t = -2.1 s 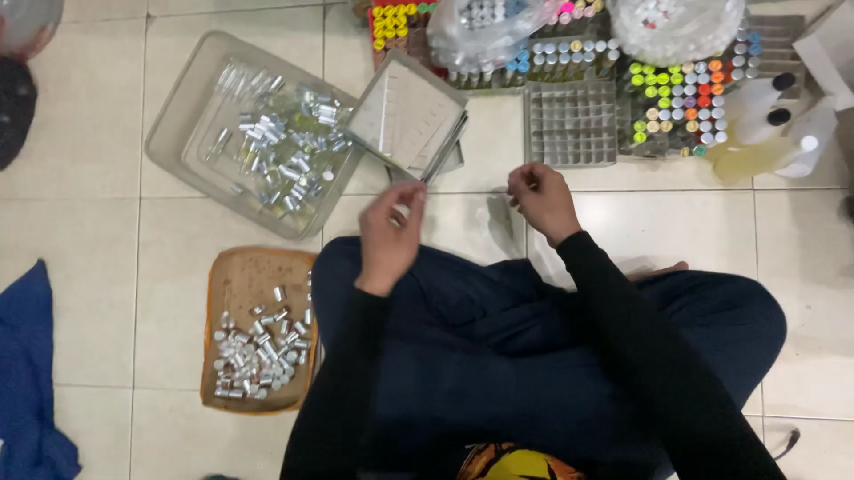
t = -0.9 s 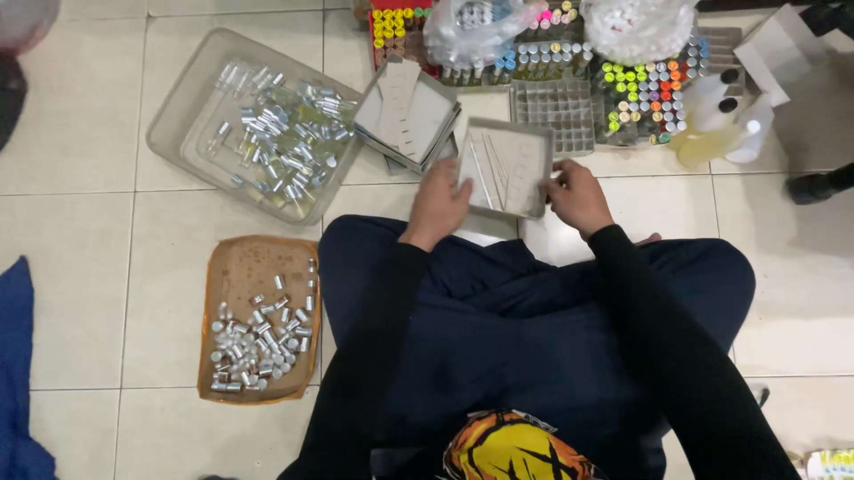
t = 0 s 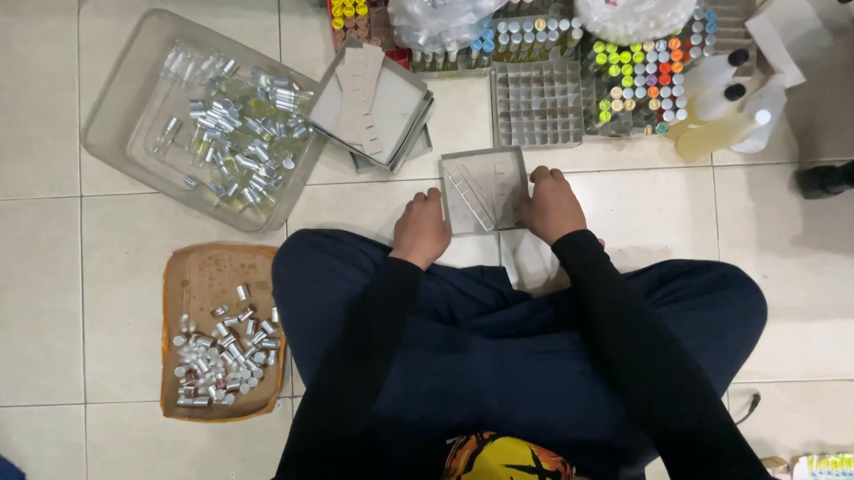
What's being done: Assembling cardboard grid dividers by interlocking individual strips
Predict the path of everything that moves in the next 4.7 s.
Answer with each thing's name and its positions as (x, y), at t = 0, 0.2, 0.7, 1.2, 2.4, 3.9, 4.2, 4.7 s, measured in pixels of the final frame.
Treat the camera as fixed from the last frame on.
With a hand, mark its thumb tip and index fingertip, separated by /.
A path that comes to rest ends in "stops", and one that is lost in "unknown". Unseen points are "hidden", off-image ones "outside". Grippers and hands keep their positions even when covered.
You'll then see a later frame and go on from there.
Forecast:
bunch of slotted cardboard strips: (483, 192) (480, 184) (473, 184) (473, 175) (545, 142) (476, 172) (478, 173) (492, 172)
left hand: (442, 225)/(433, 200) (448, 216)/(441, 199) (440, 212)/(434, 201) (443, 213)/(437, 203) (429, 210)/(427, 203) (474, 168)/(479, 169) (479, 172)/(478, 167) (484, 168)/(484, 171)
right hand: (523, 199)/(535, 182) (490, 201)/(511, 182) (470, 213)/(486, 172) (477, 207)/(500, 169) (550, 166)/(558, 144) (483, 178)/(498, 164) (481, 179)/(499, 158) (475, 175)/(488, 161)

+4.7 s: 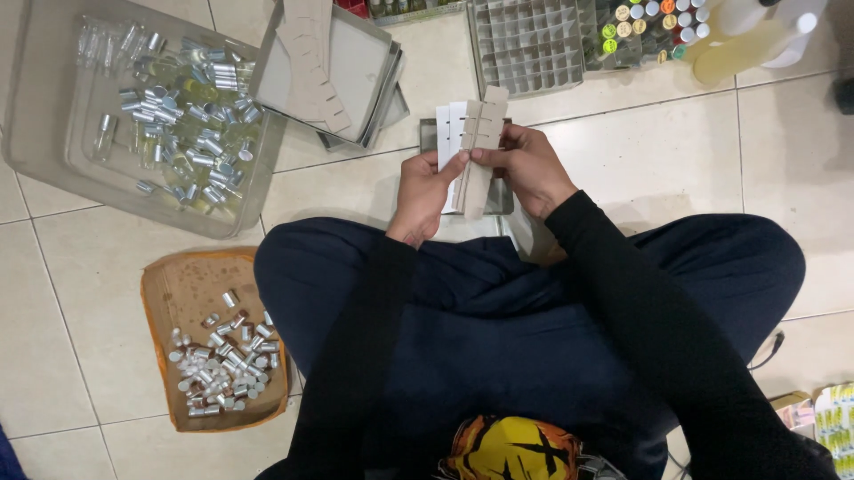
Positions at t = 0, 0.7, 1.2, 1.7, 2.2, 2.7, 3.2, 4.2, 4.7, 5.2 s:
bunch of slotted cardboard strips: (476, 152) (538, 136) (546, 153) (550, 147) stops
slotted white and gray cardboard strip: (447, 153) (427, 152) (433, 148) (449, 151) (451, 142) (459, 156) (460, 155) (466, 148) (460, 152) (456, 152)
slotted white and gray cardboard strip: (458, 151) (436, 151) (454, 149) (469, 152) (503, 135) (487, 146) (488, 145) (510, 141) (500, 141) (488, 157)
left hand: (470, 146)/(471, 149) (443, 150)/(452, 133) (452, 148)/(459, 141) (462, 149)/(467, 140) (444, 135)/(453, 120) (458, 139)/(467, 134) (456, 141)/(458, 141) (454, 135)/(460, 139) (457, 133)/(462, 136) (451, 131)/(455, 142)
right hand: (460, 156)/(474, 139) (527, 140)/(543, 120) (535, 150)/(545, 132) (477, 133)/(479, 129) (473, 147)/(484, 132) (461, 163)/(467, 152) (462, 167)/(468, 156) (471, 144)/(475, 137) (477, 141)/(474, 138) (477, 152)/(471, 145)

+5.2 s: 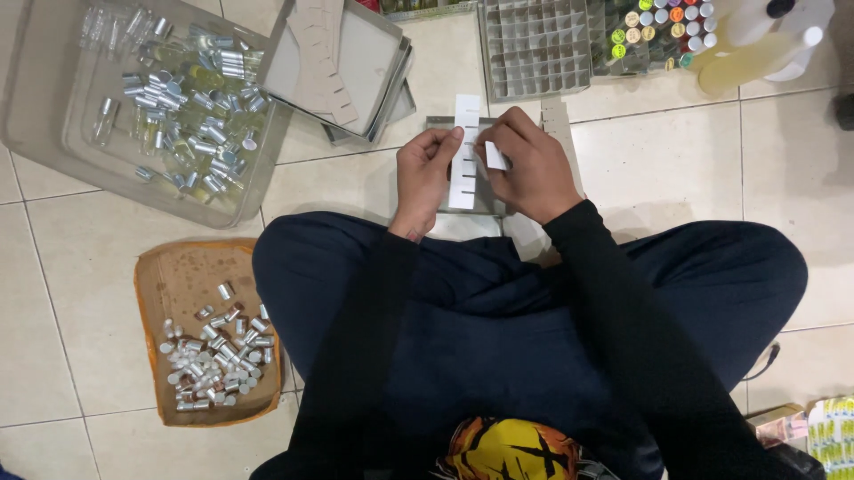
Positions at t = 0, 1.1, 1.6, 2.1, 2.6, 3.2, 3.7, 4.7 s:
slotted white and gray cardboard strip: (464, 151) (461, 152) (457, 102) (456, 95) (454, 88) (449, 113) (473, 139) (469, 146)
slotted white and gray cardboard strip: (496, 156) (544, 129) (466, 203) (474, 175) (503, 179) (540, 183) (530, 124) (520, 131)
left hand: (459, 129)/(463, 140) (455, 132)/(460, 139) (455, 102)/(444, 110) (435, 103)/(434, 105) (445, 64)/(447, 77) (438, 94)/(446, 98) (466, 128)/(480, 123) (467, 123)/(480, 114)
right hand: (485, 151)/(480, 144) (550, 147)/(548, 133) (440, 195)/(440, 185) (463, 172)/(460, 166) (456, 167)/(459, 172) (527, 128)/(518, 105) (517, 121)/(527, 79) (522, 106)/(500, 98)

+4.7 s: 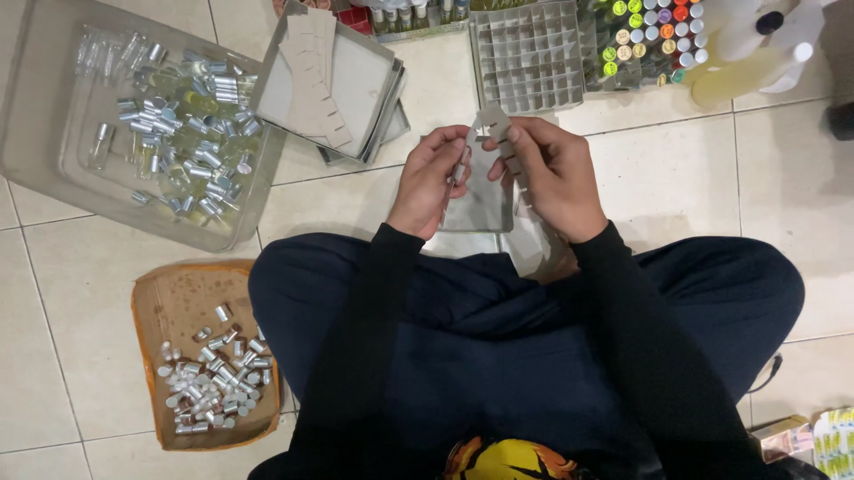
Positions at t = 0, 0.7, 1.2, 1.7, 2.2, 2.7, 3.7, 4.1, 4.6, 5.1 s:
slotted white and gray cardboard strip: (510, 153) (502, 145) (494, 147) (496, 140) (491, 149) (475, 162) (477, 159) (477, 156) (470, 148) (472, 146)
slotted white and gray cardboard strip: hidden hidden hidden hidden hidden hidden (568, 158) (573, 150) (497, 150) (487, 155)
left hand: (458, 144)/(470, 134) (461, 142)/(472, 135) (461, 144)/(470, 138) (471, 144)/(473, 125) (461, 134)/(472, 125) (448, 127)/(456, 120) (443, 126)/(450, 121) (441, 125)/(447, 120) stops
right hand: (511, 129)/(489, 121) (501, 136)/(493, 131) (491, 142)/(487, 137) (492, 149)/(491, 149) (488, 156)/(485, 153) (579, 122)/(587, 112) (587, 148)/(584, 144) (590, 147)/(586, 146) (513, 148)/(510, 141) (495, 160)/(495, 152)

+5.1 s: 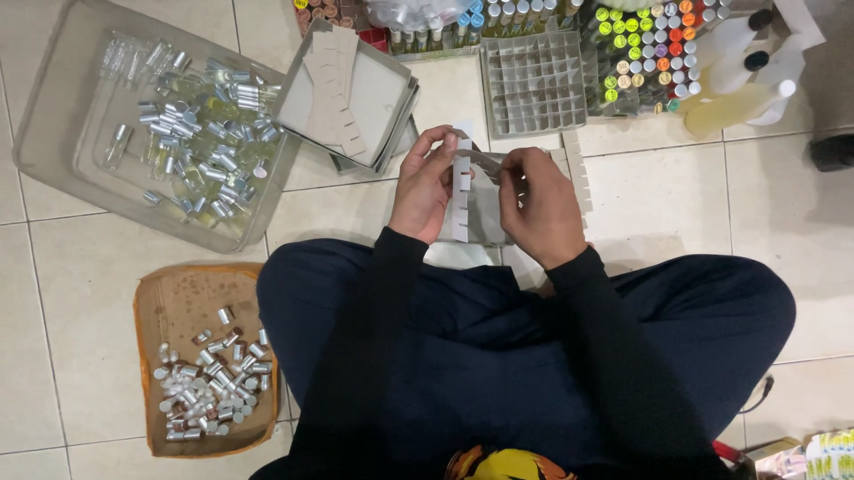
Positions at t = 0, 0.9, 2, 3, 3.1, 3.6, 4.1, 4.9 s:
slotted white and gray cardboard strip: (462, 181) (457, 186) (470, 185) (459, 186) (454, 184) (447, 172) stops
slotted white and gray cardboard strip: (499, 168) (491, 176) (496, 179) (490, 178) (484, 181) stops
slotted white and gray cardboard strip: hidden hidden hidden hidden hidden (574, 182) (583, 135) (487, 169)
right hand: (507, 173)/(507, 165) (484, 175)/(489, 171) (490, 175)/(491, 174) (484, 173)/(491, 171) (537, 144)/(536, 141) (575, 184)/(584, 174) (593, 145)/(582, 141) (508, 178)/(495, 157)

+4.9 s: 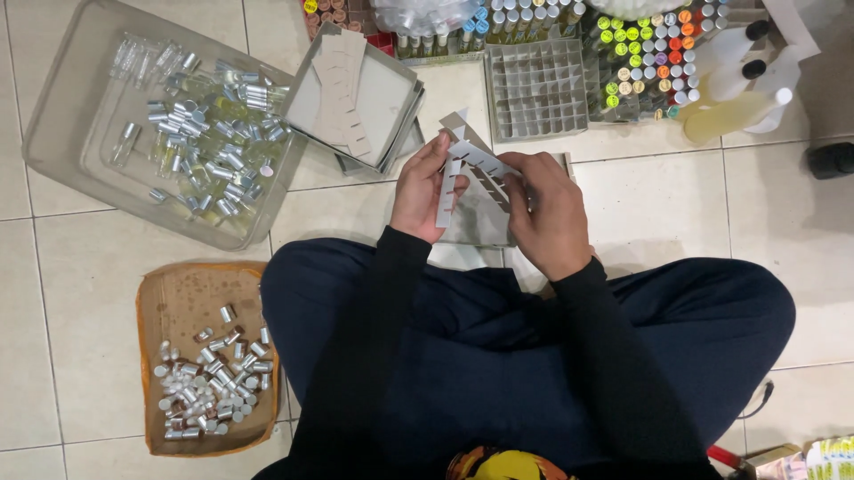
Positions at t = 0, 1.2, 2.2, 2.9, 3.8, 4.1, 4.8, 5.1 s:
slotted white and gray cardboard strip: (487, 181) (477, 174) (474, 170) (477, 178) (479, 173) (479, 171) hidden hidden
slotted white and gray cardboard strip: (491, 168) (482, 182) stops
right hand: (511, 178)/(499, 156) (491, 188)/(479, 166) (489, 188)/(475, 169) (500, 168)/(494, 151) (474, 188)/(481, 155) (483, 181)/(480, 156) (477, 186)/(470, 169) (474, 183)/(470, 164)

